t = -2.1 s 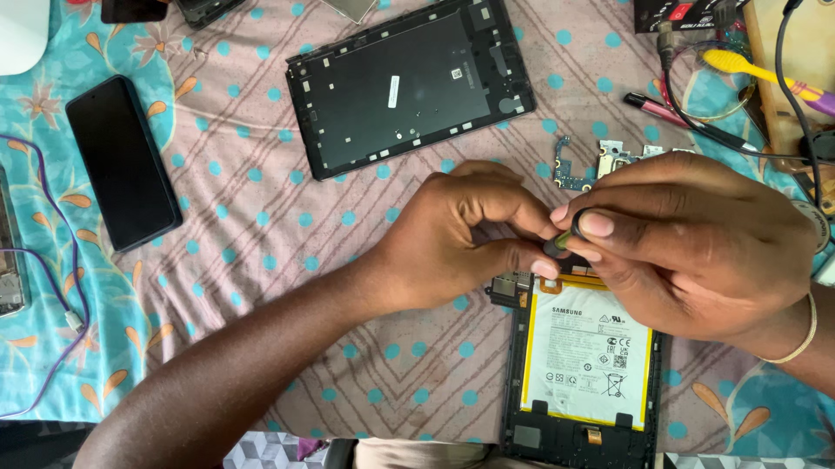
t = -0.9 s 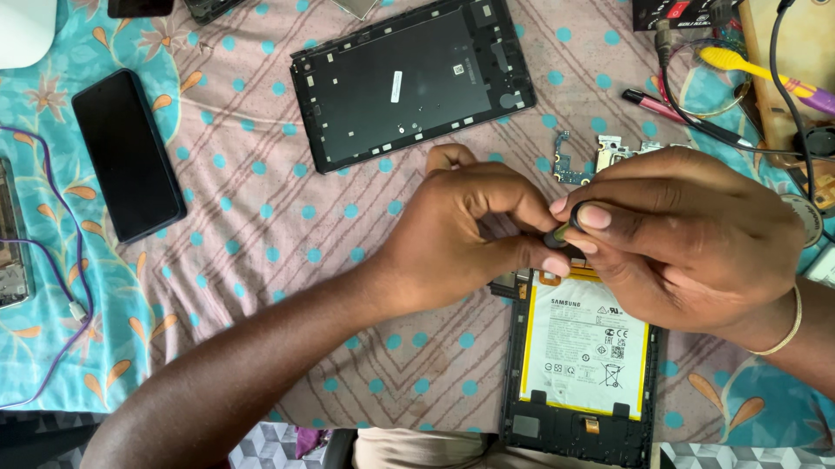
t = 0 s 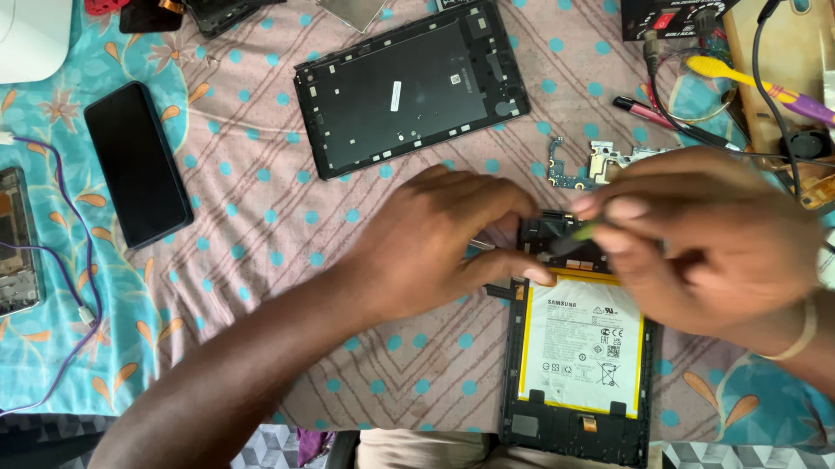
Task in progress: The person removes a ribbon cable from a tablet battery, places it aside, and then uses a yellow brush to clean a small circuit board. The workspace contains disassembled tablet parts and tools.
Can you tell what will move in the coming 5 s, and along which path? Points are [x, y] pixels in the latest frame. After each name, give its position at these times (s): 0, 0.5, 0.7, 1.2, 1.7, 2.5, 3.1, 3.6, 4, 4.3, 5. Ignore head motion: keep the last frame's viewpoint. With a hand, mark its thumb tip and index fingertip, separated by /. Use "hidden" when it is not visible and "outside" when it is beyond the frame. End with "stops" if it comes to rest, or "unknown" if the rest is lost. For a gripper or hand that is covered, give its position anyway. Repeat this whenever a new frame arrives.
small metal-shielded module with thin strip: [500, 284] [496, 290] [502, 287] [502, 273] [502, 278] [520, 284] [534, 289] [489, 276] [489, 283] [491, 278] [505, 261]
left hand: [540, 283]/[522, 227] [470, 328]/[495, 260] [481, 319]/[491, 272] [464, 307]/[456, 300] [480, 310]/[464, 319] [549, 320]/[506, 294] [566, 275]/[539, 238] [489, 268]/[441, 285] [484, 334]/[449, 323] [456, 331]/[451, 331] [550, 311]/[541, 275]
right hand: [601, 215]/[618, 189] [600, 324]/[582, 283] [562, 357]/[568, 300] [554, 352]/[560, 301] [608, 355]/[550, 290] [585, 365]/[612, 338] [592, 359]/[582, 319] [594, 354]/[546, 286] [619, 337]/[532, 279] [618, 335]/[536, 280] [598, 365]/[566, 321]

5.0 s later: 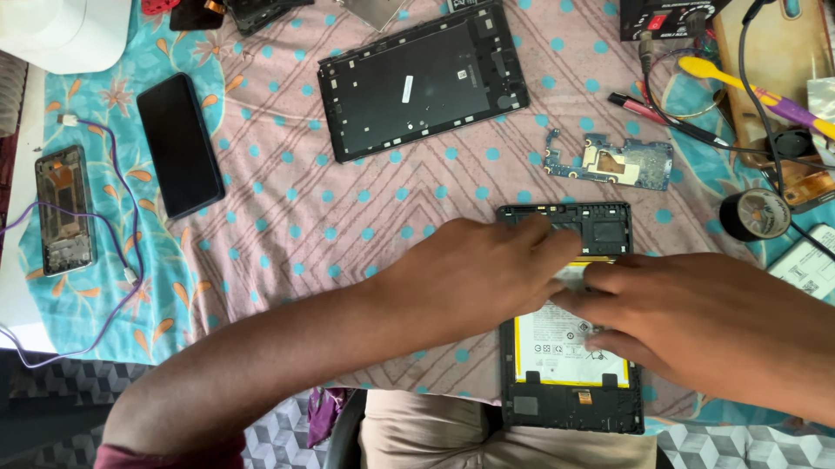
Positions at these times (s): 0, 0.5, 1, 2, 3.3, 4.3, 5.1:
small metal-shielded module with thin strip: [509, 246] [520, 233] [485, 259] hidden [536, 265] stops
left hand: [551, 292]/[543, 258] [563, 205]/[533, 190] [482, 278]/[453, 281] [537, 272]/[534, 249] [538, 288]/[539, 251] [521, 306]/[513, 274] [530, 290]/[540, 241]
right hand: [598, 351]/[569, 310] [600, 358]/[559, 309] [593, 358]/[558, 312] [599, 354]/[582, 314] [583, 356]/[562, 312] stops

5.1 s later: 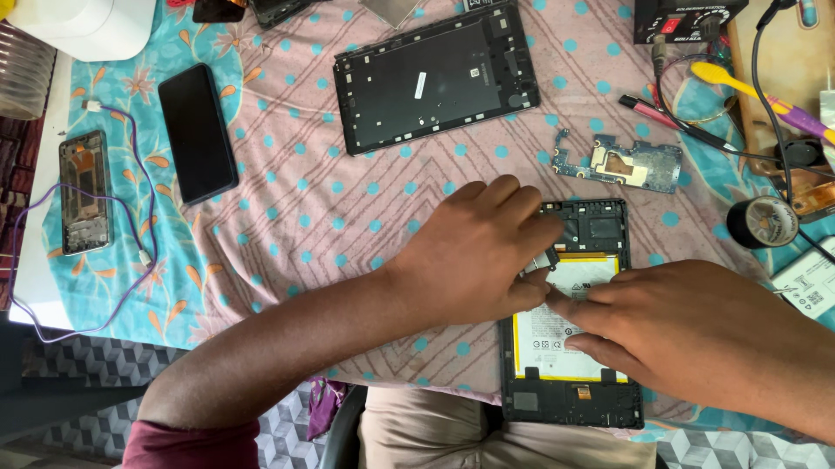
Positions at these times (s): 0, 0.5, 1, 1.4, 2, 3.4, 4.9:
small metal-shielded module with thin strip: [540, 262] [532, 253] [524, 266] [523, 257] [519, 248] hidden [488, 271]
left hand: [534, 288]/[544, 239] [535, 274]/[543, 226] [534, 279]/[543, 255] [546, 237]/[539, 225] [548, 240]/[531, 230] [514, 279]/[499, 272] [447, 247]/[450, 240]
right hand: [587, 353]/[575, 320] [584, 347]/[567, 312] [585, 349]/[557, 313] [580, 348]/[552, 312] [586, 351]/[556, 314] [585, 345]/[568, 316] [540, 302]/[546, 282]

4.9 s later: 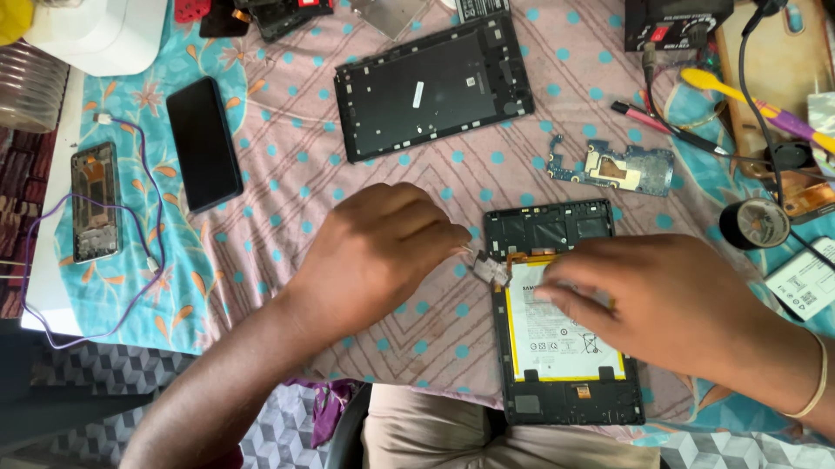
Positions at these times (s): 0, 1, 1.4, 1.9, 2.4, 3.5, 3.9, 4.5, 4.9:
small metal-shielded module with thin strip: [489, 268] [543, 267] [544, 265] [544, 272] [533, 269] [491, 219] [475, 209] stops
small screwdriver with black cap: hidden [610, 256] [605, 251] [613, 257] hidden [625, 254] [610, 280] [599, 286] [619, 367]
left hand: [449, 247]/[452, 240] [524, 275]/[518, 265] [523, 273]/[517, 263] [521, 277]/[510, 268] [524, 274]/[504, 275] [484, 218]/[475, 201] [513, 276]/[515, 255] [503, 253]/[501, 252] [499, 308]/[506, 311]
right hand: [540, 299]/[546, 280] [564, 273]/[556, 248] [565, 270]/[555, 257] [563, 279]/[554, 258] [562, 264]/[554, 248] [568, 247]/[568, 233] [553, 280]/[549, 267] [541, 275]/[544, 261] [563, 327]/[551, 302]

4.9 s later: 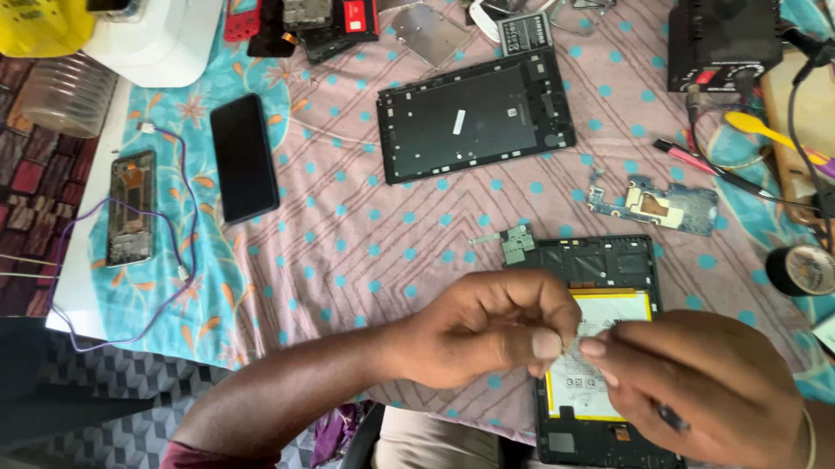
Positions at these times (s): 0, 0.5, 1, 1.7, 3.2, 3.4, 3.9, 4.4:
small metal-shielded module with thin strip: [515, 242] [515, 242] [515, 242] [515, 242] [519, 247] [551, 276] [567, 287] [477, 204]
small screwdriver with black cap: [672, 417] [715, 337] [713, 339] hidden [620, 304] [645, 311] [669, 307] [638, 297]
left hand: [551, 346]/[555, 349] [555, 362]/[562, 366] [557, 346]/[568, 352] [549, 108]/[539, 97] [525, 270]/[518, 245] [541, 291]/[541, 273] [536, 293]/[539, 290] [476, 204]/[466, 195]
right hand: [608, 369]/[601, 343] [600, 384]/[582, 381] [587, 387]/[569, 376] [549, 373]/[530, 336] [579, 287]/[582, 255] [577, 305]/[586, 281] [608, 303]/[598, 301] [588, 291]/[583, 256]

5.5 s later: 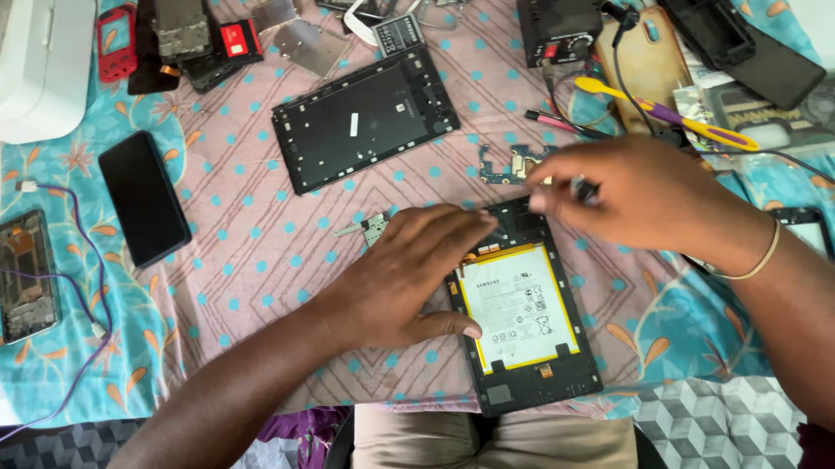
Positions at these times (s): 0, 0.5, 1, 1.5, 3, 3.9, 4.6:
open tablet body with white battery: [518, 305] [515, 303] [519, 295] [510, 284] [494, 263] [492, 260] [500, 273]
left hand: [476, 336]/[492, 223] [470, 305]/[465, 247] [467, 282]/[464, 247] [481, 330]/[468, 187] [467, 353]/[459, 331] [473, 331]/[455, 317] [460, 257]/[417, 171]
right hand: [538, 213]/[534, 189] [556, 300]/[547, 228] [559, 327]/[552, 232] [560, 335]/[528, 213] [610, 359]/[576, 318] [567, 336]/[566, 294] [567, 304]/[544, 167]

